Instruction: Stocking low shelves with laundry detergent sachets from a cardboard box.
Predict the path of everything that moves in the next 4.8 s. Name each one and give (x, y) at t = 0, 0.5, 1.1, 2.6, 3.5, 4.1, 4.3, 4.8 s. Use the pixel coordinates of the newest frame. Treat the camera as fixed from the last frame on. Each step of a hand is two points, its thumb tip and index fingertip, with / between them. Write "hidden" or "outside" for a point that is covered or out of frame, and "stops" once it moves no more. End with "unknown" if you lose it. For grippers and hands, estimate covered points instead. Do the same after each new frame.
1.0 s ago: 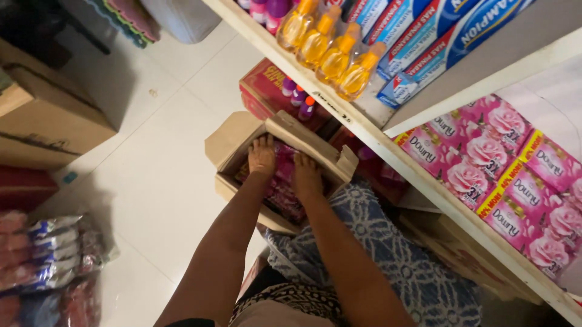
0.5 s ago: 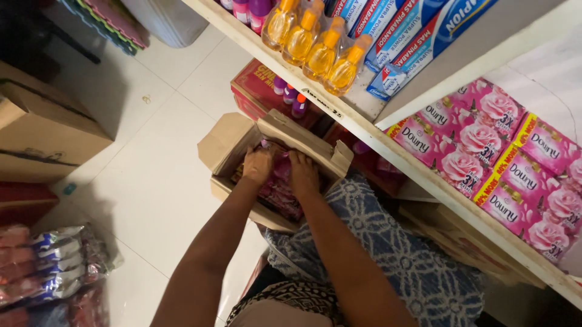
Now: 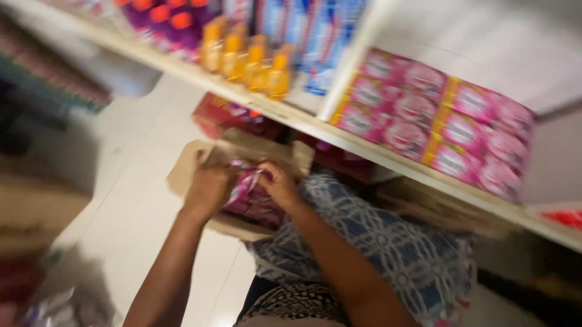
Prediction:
pink Downy sachet strip: (244, 184) (391, 190) (462, 196) (429, 187) (470, 182) (500, 233) (467, 219) (432, 197)
left hand: (235, 179)/(242, 174) (382, 178)/(392, 175) (450, 165)/(461, 157) (387, 154)/(393, 150) (486, 154)/(472, 156) (539, 221)/(559, 206) (533, 219)/(530, 194) (427, 160)/(413, 169)
right hand: (259, 176)/(261, 168) (417, 184)/(431, 165) (465, 201)/(460, 193) (447, 198)/(446, 189) (490, 209)/(483, 191) (472, 213)/(470, 200) (437, 229)/(430, 223) (455, 224)/(452, 212)

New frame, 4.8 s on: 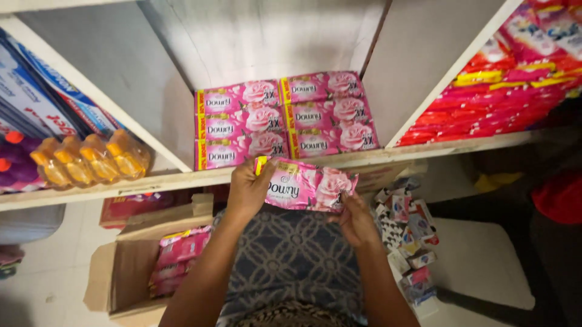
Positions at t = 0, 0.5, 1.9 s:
pink Downy sachet strip: (306, 186) (325, 126) (320, 122)
left hand: (275, 163)/(272, 175) (286, 123)/(285, 126) (289, 117)/(275, 103)
right hand: (347, 194)/(342, 185) (367, 112)/(366, 120) (358, 110)/(361, 108)

